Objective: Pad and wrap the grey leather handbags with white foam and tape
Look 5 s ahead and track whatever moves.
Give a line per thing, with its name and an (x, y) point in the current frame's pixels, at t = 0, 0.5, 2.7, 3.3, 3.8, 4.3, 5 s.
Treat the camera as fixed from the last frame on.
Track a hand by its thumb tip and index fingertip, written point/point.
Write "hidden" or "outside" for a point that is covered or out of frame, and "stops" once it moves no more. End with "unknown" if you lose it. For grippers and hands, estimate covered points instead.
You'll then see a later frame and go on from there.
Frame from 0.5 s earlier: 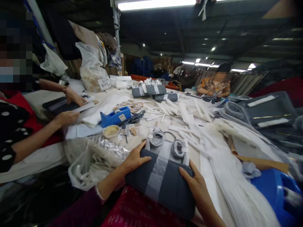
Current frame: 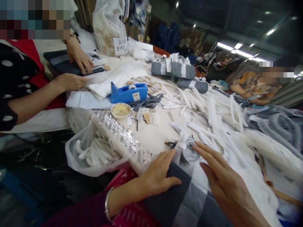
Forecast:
grey handbag with coiled handles and wrap band: (189, 192) (175, 174) hidden hidden hidden (191, 170) (171, 175)
white foam strip with rounded end: hidden hidden hidden hidden hidden (217, 110) (121, 181)
left hand: (181, 185)/(177, 151) (153, 187)/(154, 155) (216, 124)/(215, 118) (211, 110)/(209, 107) (214, 115)/(210, 112) (220, 95)/(222, 86) (141, 159)/(150, 151)
right hand: (203, 165)/(193, 149) (161, 151)/(166, 161) unknown

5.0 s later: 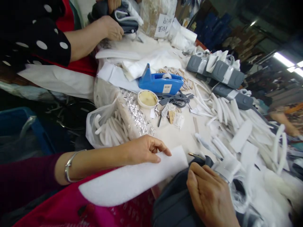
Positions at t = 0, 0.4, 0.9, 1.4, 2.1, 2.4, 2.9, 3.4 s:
grey handbag with coiled handles and wrap band: (199, 202) (207, 223) (201, 223) (190, 213) (191, 215) (188, 211) (190, 211) (196, 209)
white foam strip with rounded end: (135, 178) (160, 188) (157, 185) (176, 178) (181, 180) (180, 180) (180, 177) (180, 170)
left hand: (163, 164)/(173, 158) (184, 177)/(193, 171) (138, 177)/(165, 187) (171, 187)/(170, 182) (176, 192)/(177, 185) (175, 204)/(173, 192) (177, 195)/(179, 188) (182, 219)/(184, 201)
right hand: (189, 173)/(190, 188) (194, 176)/(193, 191) (182, 168)/(186, 184) (196, 173)/(191, 182) (186, 173)/(191, 185) (186, 177)/(192, 189) (183, 178)/(189, 191) (182, 177)/(188, 192)

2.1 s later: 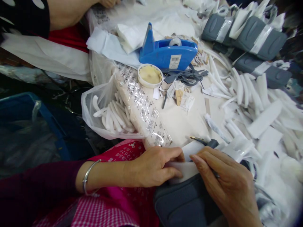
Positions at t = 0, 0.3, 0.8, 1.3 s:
grey handbag with coiled handles and wrap band: (196, 202) (193, 198) (195, 198) (203, 196)
white foam strip with rounded end: (186, 165) (185, 165) (184, 162) (186, 155)
left hand: (180, 177)/(182, 169) (178, 188)/(176, 177) (180, 180)/(183, 173) (185, 205)/(189, 186)
right hand: (193, 158)/(198, 171) (192, 162)/(199, 175) (189, 164)/(195, 177) (188, 162)/(193, 178)

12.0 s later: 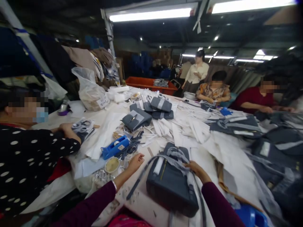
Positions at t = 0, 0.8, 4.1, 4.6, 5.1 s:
grey handbag with gold zipper and long strap: hidden (172, 175) (172, 175) (170, 168) (169, 162)
rectangular white foam sheet: hidden hidden (226, 144) (194, 153) (168, 160)
left hand: (144, 161)/(145, 158) (148, 159)/(147, 158) (177, 169)/(175, 164) unknown

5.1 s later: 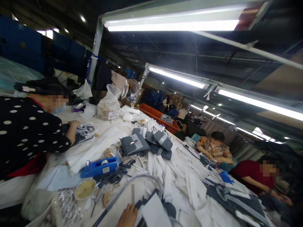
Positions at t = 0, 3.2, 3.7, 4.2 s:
grey handbag with gold zipper and long strap: (154, 216) outside outside outside
rectangular white foam sheet: (155, 213) outside outside outside
left hand: outside/(138, 211) (133, 222)/(134, 223) (139, 224)/(143, 220) outside

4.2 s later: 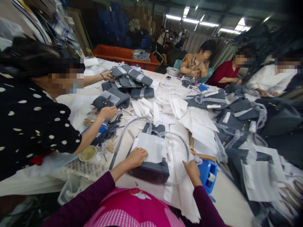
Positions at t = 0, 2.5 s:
grey handbag with gold zipper and long strap: (151, 159) (143, 153)
rectangular white foam sheet: (151, 148) (134, 154)
left hand: (142, 158)/(147, 158) (153, 141)/(158, 140)
right hand: (184, 162)/(188, 162) (156, 141)/(155, 146)

